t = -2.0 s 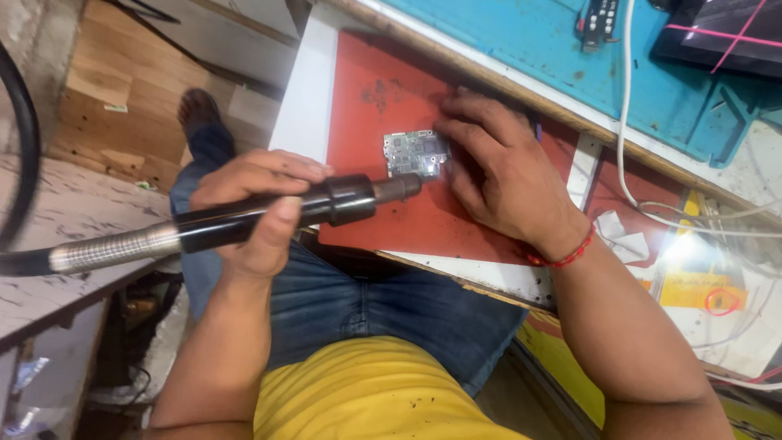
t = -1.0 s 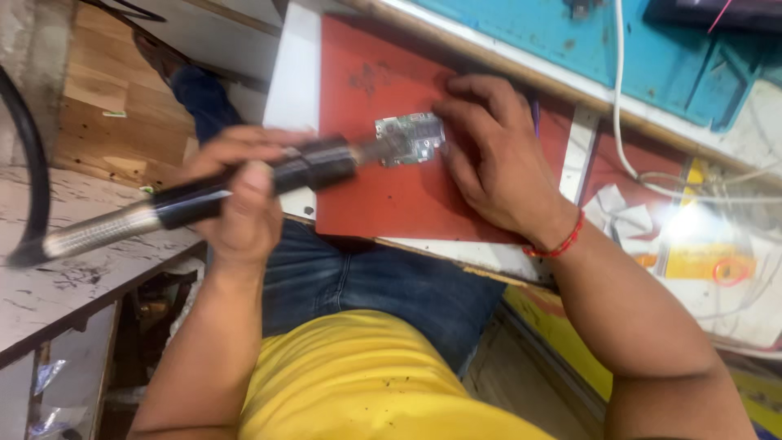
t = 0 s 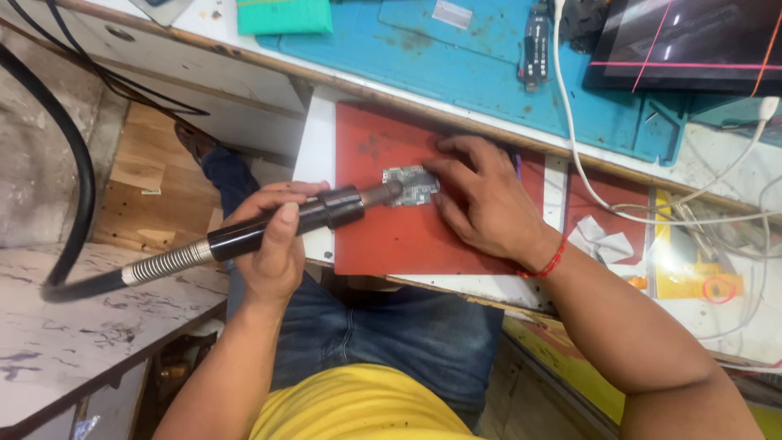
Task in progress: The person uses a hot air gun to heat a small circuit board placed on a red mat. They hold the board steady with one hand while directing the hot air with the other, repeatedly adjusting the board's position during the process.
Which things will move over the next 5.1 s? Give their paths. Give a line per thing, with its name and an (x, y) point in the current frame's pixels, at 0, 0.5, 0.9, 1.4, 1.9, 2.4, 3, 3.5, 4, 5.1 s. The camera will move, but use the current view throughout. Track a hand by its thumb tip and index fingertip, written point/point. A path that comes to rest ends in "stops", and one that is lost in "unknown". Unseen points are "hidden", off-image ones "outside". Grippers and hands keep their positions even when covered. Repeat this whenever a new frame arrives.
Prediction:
black hot air gun: (279, 224) (270, 224) (267, 224) (289, 237) (276, 232) (355, 238) (332, 213) (335, 240) (297, 227) (286, 215)
small circuit board: (411, 186) (412, 186) (408, 186) (405, 190) (405, 189) (401, 192) (401, 192) (400, 203) (423, 199) (420, 181)
left hand: (285, 207)/(297, 199) (283, 214)/(294, 201) (278, 209)/(288, 201) (314, 229)/(321, 211) (285, 218)/(295, 204) (339, 253)/(346, 220) (382, 238)/(379, 203) (357, 230)/(356, 204) (297, 223)/(298, 201) (315, 216)/(311, 199)
right hand: (440, 194)/(429, 160) (443, 193)/(428, 158) (441, 192)/(427, 159) (439, 196)/(424, 164) (440, 196)/(427, 161) (418, 235)/(410, 196) (410, 218)/(417, 172) (434, 219)/(422, 187) (450, 203)/(442, 172) (453, 188)/(447, 159)

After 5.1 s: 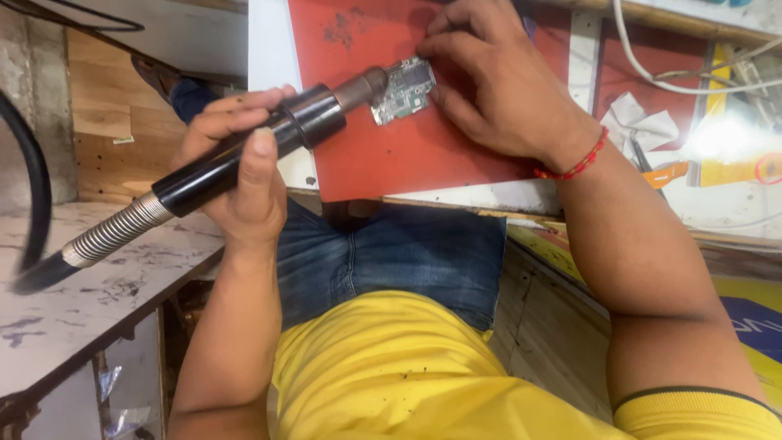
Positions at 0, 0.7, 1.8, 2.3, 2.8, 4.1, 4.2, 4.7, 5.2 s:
black hot air gun: (242, 156) (254, 162) (264, 164) (268, 180) (261, 191) (248, 174) (274, 193) (260, 181) (256, 171)
small circuit board: (403, 90) (394, 88) (398, 91) (399, 95) (400, 104) (405, 115) (402, 117) (405, 106) (408, 110)
left hand: (276, 152)/(270, 132) (278, 140)/(275, 129) (291, 153)/(285, 138) (287, 159)/(277, 143) (276, 159)/(269, 147) (266, 165)/(260, 150) (285, 172)/(278, 157) (275, 166)/(267, 151) (284, 166)/(276, 148)
right hand: (445, 93)/(431, 55) (438, 93)/(422, 55) (440, 97)/(426, 57) (445, 106)/(428, 68) (442, 108)/(427, 72) (447, 123)/(430, 88) (446, 122)/(429, 89) (448, 117)/(432, 80) (449, 113)/(433, 80)

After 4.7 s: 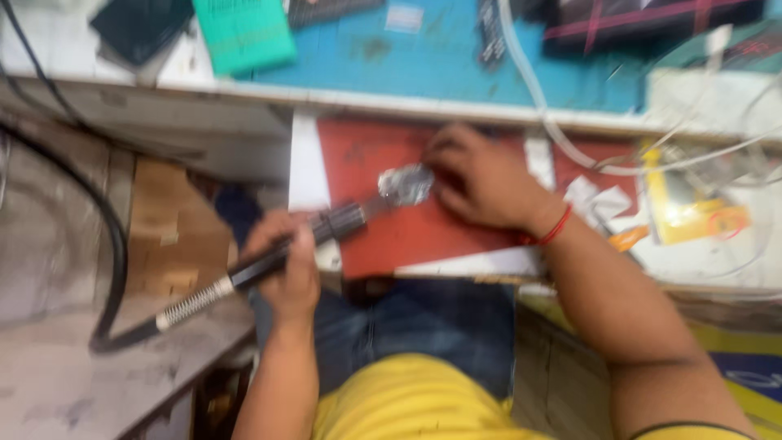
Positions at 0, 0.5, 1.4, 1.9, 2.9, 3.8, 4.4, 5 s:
left hand: (305, 235)/(299, 224) (312, 235)/(306, 221) (315, 224)/(310, 219) (312, 223)/(308, 220) (323, 237)/(314, 223) stops
right hand: (441, 192)/(426, 165) (441, 189)/(427, 166) (436, 186)/(424, 156) (431, 183)/(421, 150) (446, 188)/(426, 160) stops

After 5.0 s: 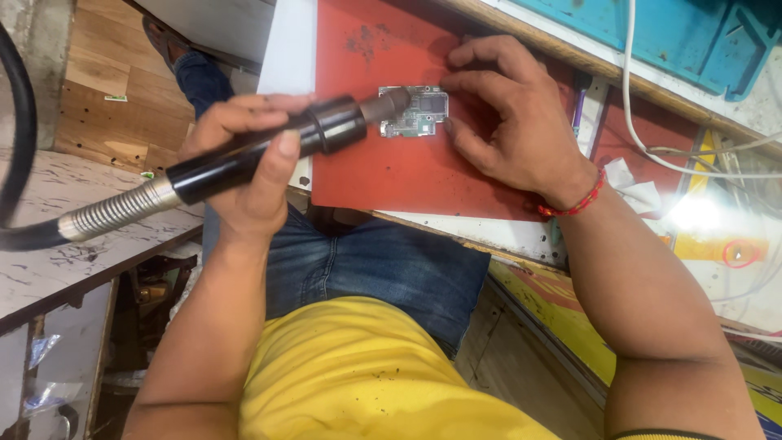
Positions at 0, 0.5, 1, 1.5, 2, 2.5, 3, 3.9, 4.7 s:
black hot air gun: (259, 155) (260, 149) (253, 146) (255, 139) (253, 148) (275, 165) (270, 153) (267, 169) (239, 136)
small circuit board: (413, 110) (409, 109) (404, 109) (410, 110) (413, 106) (414, 92) (416, 99) stops
left hand: (293, 145)/(283, 129) (290, 140)/(282, 127) (280, 131)/(276, 120) (283, 131)/(281, 126) (282, 141)/(275, 120) (295, 142)/(295, 122) (299, 136)/(296, 111) (293, 149)/(289, 131) (269, 125)/(264, 117)
right hand: (457, 124)/(450, 87) (450, 123)/(439, 79) (482, 113)/(475, 110) (454, 109)/(443, 65) (452, 108)/(440, 74) (452, 99)/(444, 55) (458, 108)/(447, 68) (455, 105)/(445, 67) (457, 114)/(452, 71)

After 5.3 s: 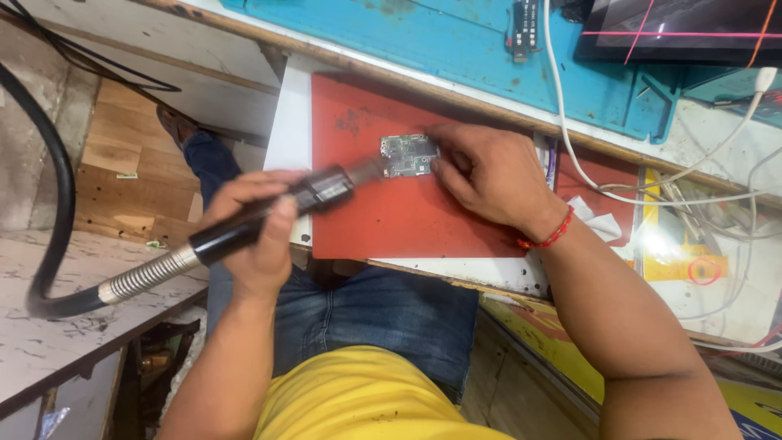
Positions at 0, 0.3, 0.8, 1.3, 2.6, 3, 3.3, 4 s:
black hot air gun: (269, 218) (269, 206) (275, 205) (293, 225) (273, 202) (274, 205) (280, 207) (267, 201)
left hand: (287, 199)/(276, 184) (299, 202)/(287, 187) (304, 205)/(292, 188) (316, 212)/(308, 197) (298, 195)/(288, 185) (302, 194)/(290, 182) (309, 201)/(294, 186) (296, 199)/(280, 188)
right hand: (440, 164)/(431, 130) (437, 176)/(425, 145) (437, 173)/(426, 142) (442, 174)/(426, 141) (441, 160)/(427, 129) stops

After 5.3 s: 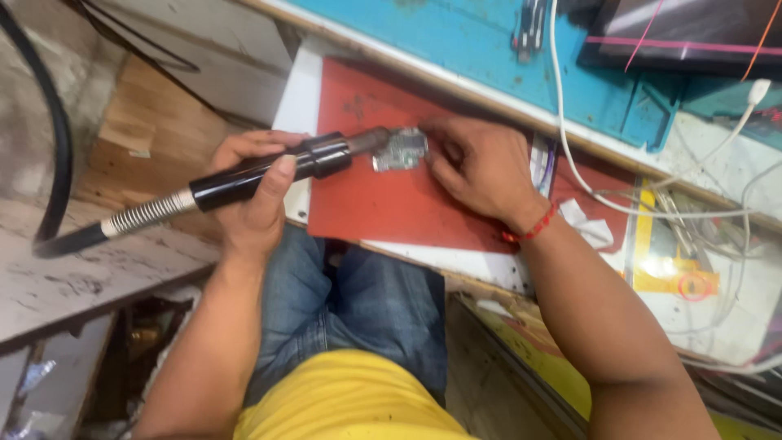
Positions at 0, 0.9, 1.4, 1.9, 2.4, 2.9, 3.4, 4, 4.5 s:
black hot air gun: (266, 175) (271, 181) (275, 184) (271, 184) (299, 188) (295, 176) (294, 217) (287, 152) (296, 173)
small circuit board: (400, 149) (394, 138) (390, 137) (395, 151) (404, 143) (411, 146) (407, 131) (411, 148) (410, 137)
left hand: (291, 172)/(281, 162) (302, 172)/(288, 162) (299, 161)/(287, 154) (295, 170)/(284, 162) (334, 175)/(328, 152) (337, 154)/(327, 141) (376, 229)/(375, 181) (360, 167)/(361, 136) (366, 172)/(365, 139)
right hand: (434, 153)/(424, 124) (433, 148)/(422, 117) (427, 152)/(419, 114) (435, 162)/(421, 132) (437, 157)/(426, 126) (438, 155)/(427, 120) (364, 235)/(380, 183) (437, 175)/(433, 136) (437, 166)/(437, 130)

